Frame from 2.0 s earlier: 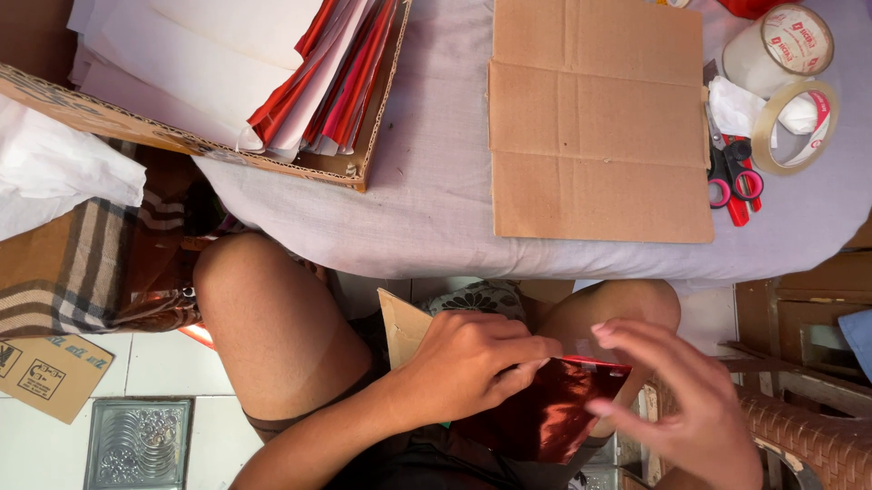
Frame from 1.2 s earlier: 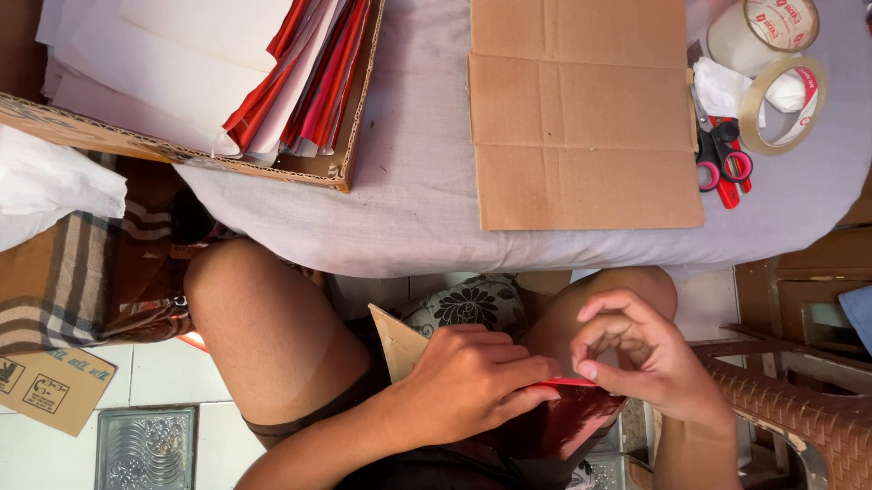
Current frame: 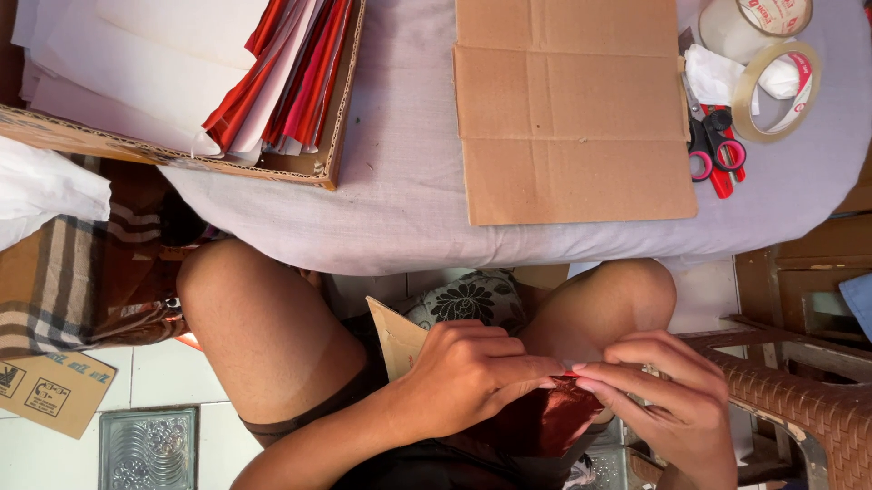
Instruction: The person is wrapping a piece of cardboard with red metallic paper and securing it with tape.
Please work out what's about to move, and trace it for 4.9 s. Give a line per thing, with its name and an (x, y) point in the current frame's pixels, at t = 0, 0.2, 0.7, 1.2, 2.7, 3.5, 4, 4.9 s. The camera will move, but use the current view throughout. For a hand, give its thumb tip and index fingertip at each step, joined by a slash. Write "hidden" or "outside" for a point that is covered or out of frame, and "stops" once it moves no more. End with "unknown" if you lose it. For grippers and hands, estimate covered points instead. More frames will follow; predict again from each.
cardboard piece wrapped in red metallic paper: (507, 419) (508, 419) (508, 405) (508, 395) (465, 363) (493, 392) stops
left hand: (544, 382)/(555, 365) (543, 384)/(553, 372) (545, 370)/(549, 322) (526, 340)/(510, 317) (469, 317)/(461, 305) (488, 340)/(502, 321) (489, 350)/(499, 303) (504, 332)/(505, 317)
right hand: (584, 385)/(582, 366) (587, 389)/(580, 373) (582, 379)/(585, 377) (564, 354)/(566, 314) (466, 255)/(458, 243) (553, 349)/(549, 334) (539, 343)/(535, 326) (553, 334)/(556, 312)

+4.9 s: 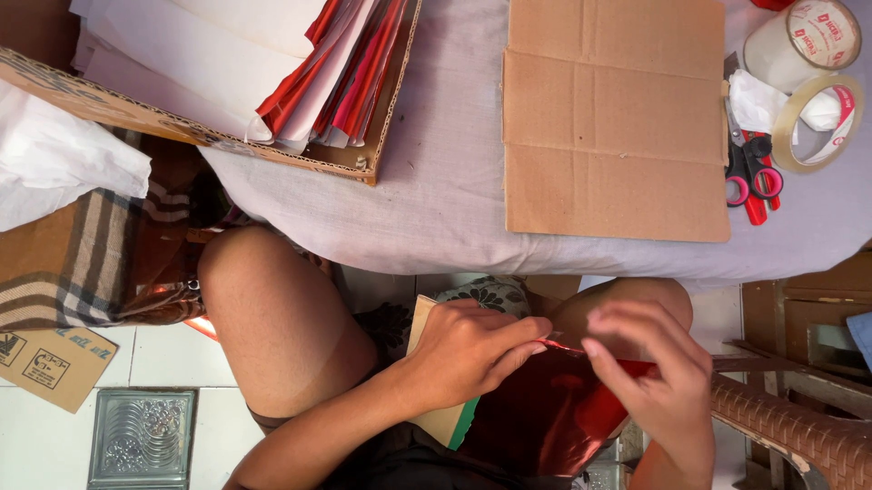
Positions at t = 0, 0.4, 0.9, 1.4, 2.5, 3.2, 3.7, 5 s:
cardboard piece wrapped in red metallic paper: (525, 402) (519, 403) (519, 403) (518, 403) (521, 405) (525, 405) (582, 344) (559, 130)
left hand: (537, 343)/(539, 328) (540, 345)/(521, 335) (538, 354)/(537, 327) (536, 353)/(540, 341) (522, 345)/(523, 343) (548, 356)/(587, 341) (541, 294)/(530, 287) (534, 125)/(553, 83)
right hand: (582, 349)/(589, 327) (559, 360)/(554, 350) (558, 361)/(556, 346) (557, 360)/(554, 344) (585, 380)/(590, 352) (588, 378)/(587, 343) (652, 375)/(687, 313) (700, 156)/(720, 104)

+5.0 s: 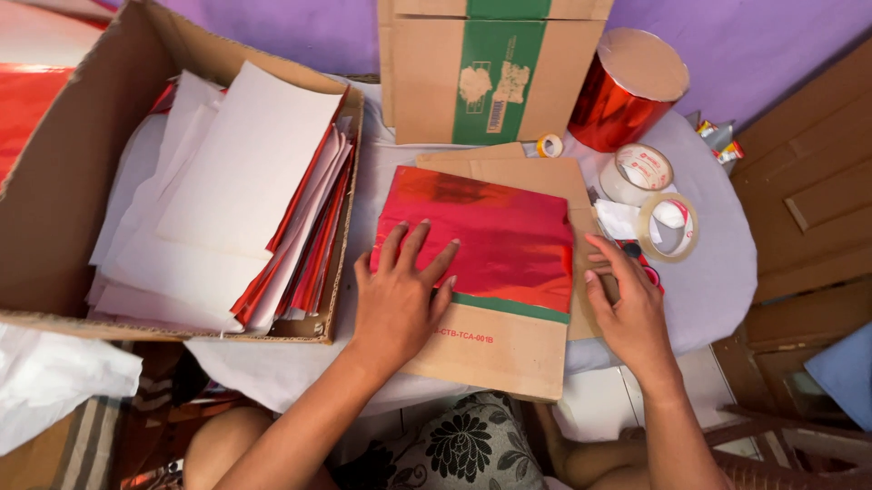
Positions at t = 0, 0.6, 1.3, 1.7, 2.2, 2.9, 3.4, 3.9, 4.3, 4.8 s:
cardboard piece wrapped in red metallic paper: (473, 279) (511, 301) (524, 221) (508, 287) (487, 276) (461, 270) (486, 242) stops
left hand: (451, 280)/(459, 246) (435, 266)/(419, 236) (381, 258)/(399, 253) (435, 278)/(426, 258) (418, 241)/(394, 220) (392, 260)/(345, 181) (441, 294)/(445, 248) (480, 215)/(458, 173) (476, 218)/(461, 179) (492, 302)/(489, 248)
right hand: (591, 275)/(587, 237) (610, 272)/(635, 219) (613, 238)/(635, 188) (568, 249)/(595, 193) (525, 290)/(533, 235) (481, 380)/(460, 307) (486, 342)/(474, 279) (497, 315)/(482, 279) (510, 296)/(502, 249) (530, 291)/(509, 255)

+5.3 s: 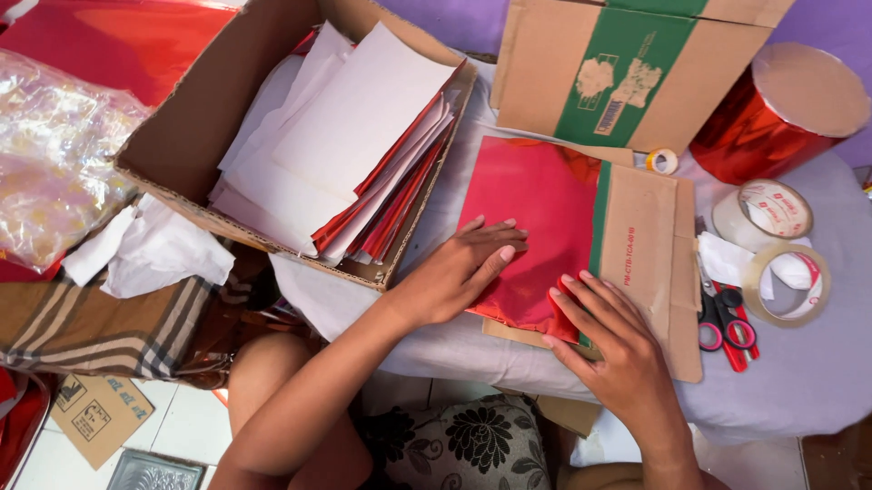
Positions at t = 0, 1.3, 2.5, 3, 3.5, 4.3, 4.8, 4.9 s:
cardboard piece wrapped in red metallic paper: (570, 245) (581, 226) stops
narrow roll of clear tape: (786, 283) (786, 283) (555, 325) (559, 334) (557, 340) (545, 484) stops
left hand: (511, 257)/(523, 253) (534, 315)/(543, 261) (569, 379)/(591, 284) (551, 378)/(592, 301) (546, 386)/(594, 313) (584, 456)/(573, 454) (570, 435)/(582, 450) (570, 433)/(579, 442)
right hand: (551, 340)/(555, 293) (750, 303)/(760, 288) (585, 380)/(598, 339) (607, 358)/(616, 340) (604, 362)/(608, 346) (625, 401)/(631, 392) (606, 385)/(616, 362) (608, 384)/(632, 352)

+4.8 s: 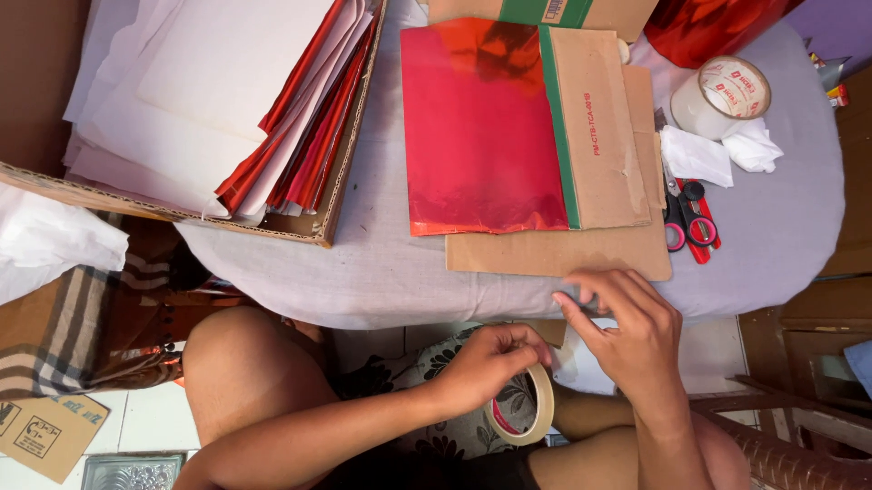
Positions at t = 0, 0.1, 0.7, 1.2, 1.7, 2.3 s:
narrow roll of clear tape: (519, 402) (517, 401) (503, 405) stops
black and pink scissors: (684, 215) (684, 215) (693, 222) (711, 231) (630, 364) (599, 356)
right hand: (565, 301)/(573, 276) (567, 299)/(589, 263) (684, 246)/(706, 218) (702, 276)/(729, 229) (636, 397)/(642, 400) (605, 387)/(615, 390)

